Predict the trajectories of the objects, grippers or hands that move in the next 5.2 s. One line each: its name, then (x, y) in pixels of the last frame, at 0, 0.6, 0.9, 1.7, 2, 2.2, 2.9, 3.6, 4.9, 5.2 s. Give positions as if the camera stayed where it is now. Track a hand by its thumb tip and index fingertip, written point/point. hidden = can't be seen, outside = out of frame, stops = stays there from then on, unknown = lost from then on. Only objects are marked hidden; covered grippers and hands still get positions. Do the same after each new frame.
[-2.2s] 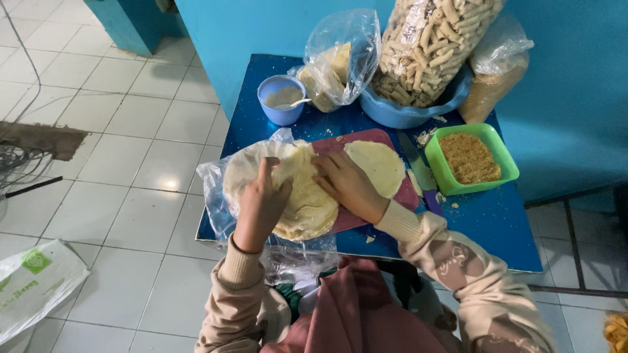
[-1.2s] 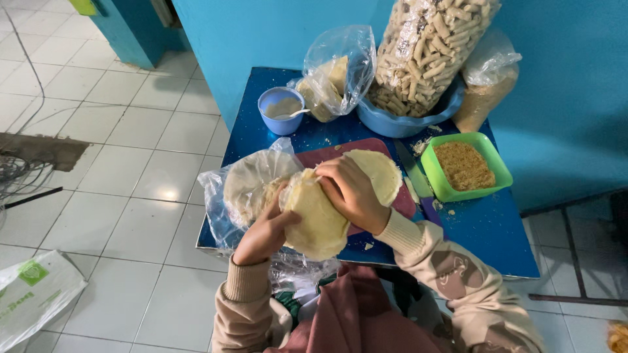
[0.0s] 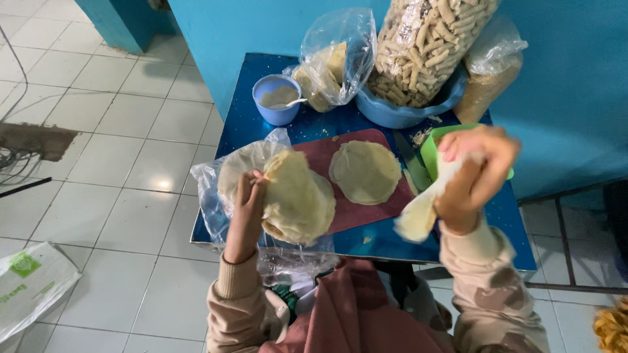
stack of round pastry wrappers: (296, 198) (290, 203) (290, 203) (282, 200) (282, 200) (282, 200) (282, 200) (291, 203) (287, 198) (291, 193)
thin round pastry wrapper: (432, 198) (369, 171) stops
thin round pastry wrapper: hidden hidden hidden hidden hidden hidden hidden (291, 201) (288, 196) (286, 217)
left hand: (261, 183)/(265, 178) (251, 186)/(254, 182) (251, 186)/(252, 181) (376, 225)/(369, 187) (372, 227)/(373, 196) (374, 227)/(375, 195) (328, 204)/(332, 190) (270, 165)/(268, 163) (267, 183)/(269, 177) (261, 191)/(271, 181)
right hand: (464, 149)/(461, 144) (378, 137)/(376, 134) (369, 147)/(369, 144) (366, 145)/(368, 141) (368, 142)/(373, 139) (379, 135)/(377, 130) (345, 189)/(349, 153) (340, 195)/(340, 154) (299, 233)/(288, 224) (301, 251)/(293, 237)

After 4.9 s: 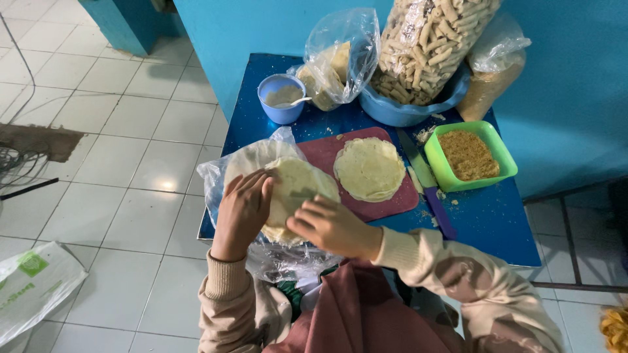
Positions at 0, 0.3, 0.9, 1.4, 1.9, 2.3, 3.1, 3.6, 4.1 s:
thin round pastry wrapper: (292, 194) (290, 215) (282, 214) (326, 271) (352, 217) (351, 212) (362, 215) (363, 212) (374, 156)
left hand: (272, 181)/(273, 175) (266, 189)/(275, 179) (262, 191)/(259, 178) (275, 182)/(275, 168) (331, 198)/(343, 188) (341, 202)/(345, 190) (353, 190)/(342, 198) (352, 187)/(332, 199) (347, 152)/(350, 144)
right hand: (304, 231)/(292, 221) (306, 248)/(298, 234) (289, 233)/(278, 219) (342, 232)/(341, 229) (365, 201)/(365, 186) (372, 178)/(372, 176) (364, 184)/(369, 192) (366, 182)/(371, 196) (394, 116)/(396, 114)

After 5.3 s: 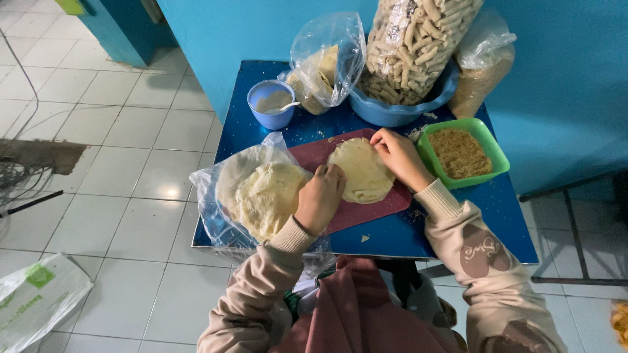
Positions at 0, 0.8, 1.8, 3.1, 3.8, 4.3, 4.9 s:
stack of round pastry wrappers: (272, 201) (272, 201) (291, 204) (288, 216) (293, 199) (294, 204) (272, 203)
thin round pastry wrapper: hidden hidden (290, 202) (278, 191) (297, 233) (386, 197) (367, 173)
left hand: (343, 179)/(339, 178) (361, 196)/(353, 174) (273, 189)/(267, 172) (263, 186)/(268, 180) (268, 198)/(274, 182) (270, 189)/(271, 174) (349, 162)/(343, 147)
right hand: (377, 145)/(376, 142) (362, 159)/(359, 150) (346, 197)/(339, 158) (292, 201)/(283, 193) (338, 261)/(334, 256) (411, 166)/(404, 165) (371, 142)/(382, 138)

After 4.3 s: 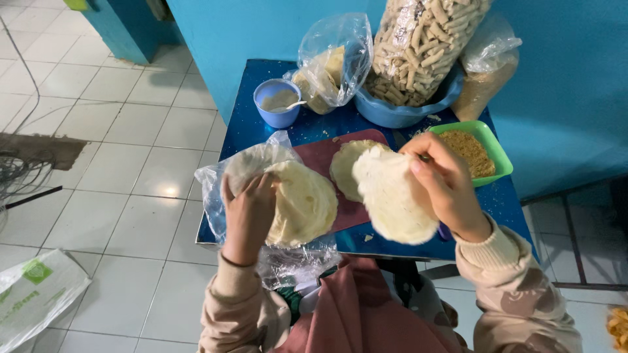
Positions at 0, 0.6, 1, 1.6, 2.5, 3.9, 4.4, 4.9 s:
stack of round pastry wrappers: (296, 203) (274, 202) (274, 202) (274, 202) (274, 202) (301, 206) (297, 209) (299, 202)
thin round pastry wrapper: (395, 194) (374, 172) (364, 168) stops
thin round pastry wrapper: hidden hidden hidden hidden hidden (299, 197) (292, 192) (360, 213)
left hand: (273, 187)/(275, 172) (352, 162)/(346, 147) (350, 160)/(345, 143) (340, 175)/(345, 163) (350, 187)/(347, 164) (287, 186)/(284, 177) (268, 179)/(275, 173) (292, 180)/(301, 166)
right hand: (415, 166)/(408, 165) (374, 143)/(386, 139) (370, 143)/(369, 143) (367, 142)/(372, 143) (350, 175)/(357, 146) (340, 186)/(353, 141) (310, 190)/(306, 186) (374, 198)/(372, 196)

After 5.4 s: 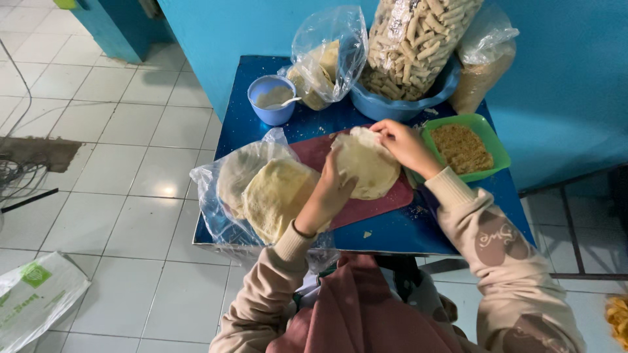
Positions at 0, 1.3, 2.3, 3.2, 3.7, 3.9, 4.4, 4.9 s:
stack of round pastry wrappers: (280, 198) (280, 198) (296, 203) (337, 161) (330, 193) (327, 195) (331, 200) (333, 204)
thin round pastry wrapper: hidden hidden hidden hidden hidden (332, 185) (336, 187) (344, 179)
left hand: (357, 177)/(345, 146) (344, 188)/(344, 178) (277, 180)/(270, 168) (320, 208)/(317, 180) (334, 205)/(324, 183) (335, 205)/(327, 186) (337, 208)/(317, 180) (331, 210)/(328, 200)
right hand: (377, 136)/(373, 129) (359, 168)/(355, 146) (354, 186)/(347, 152) (371, 153)/(366, 139) (338, 213)/(343, 189) (348, 200)/(350, 190) (352, 194)/(351, 192) (361, 166)/(356, 170)

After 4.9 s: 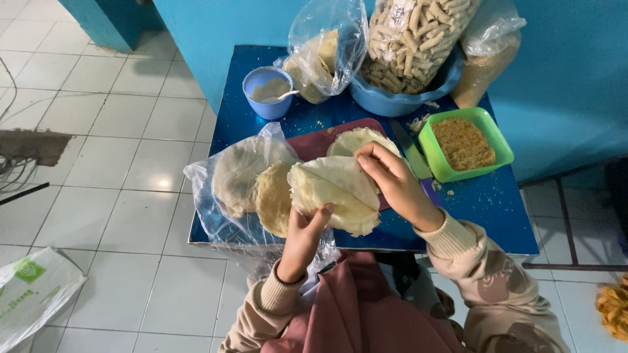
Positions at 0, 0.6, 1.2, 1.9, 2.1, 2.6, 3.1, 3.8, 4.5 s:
stack of round pastry wrappers: (332, 199) (329, 199) (280, 202) (282, 200) (282, 200) (285, 200) (296, 193) (314, 186) (314, 195)
thin round pastry wrapper: (343, 176) (342, 172) (403, 142) (364, 158) stops
thin round pastry wrapper: hidden hidden hidden hidden hidden hidden hidden (320, 179) (333, 175)
left hand: (329, 206)/(326, 195) (327, 211)/(324, 195) (261, 210)/(269, 194) (251, 209)/(262, 201) (254, 211)/(265, 198) (261, 210)/(267, 208) (291, 203)/(290, 195) (318, 196)/(300, 168) (319, 204)/(302, 179)
right hand: (360, 161)/(355, 165) (351, 172)/(332, 165) (431, 127)/(408, 117) (344, 177)/(343, 148) (344, 179)/(346, 152) (339, 184)/(348, 152) (346, 175)/(342, 147) (336, 195)/(336, 184) (348, 164)/(343, 163)

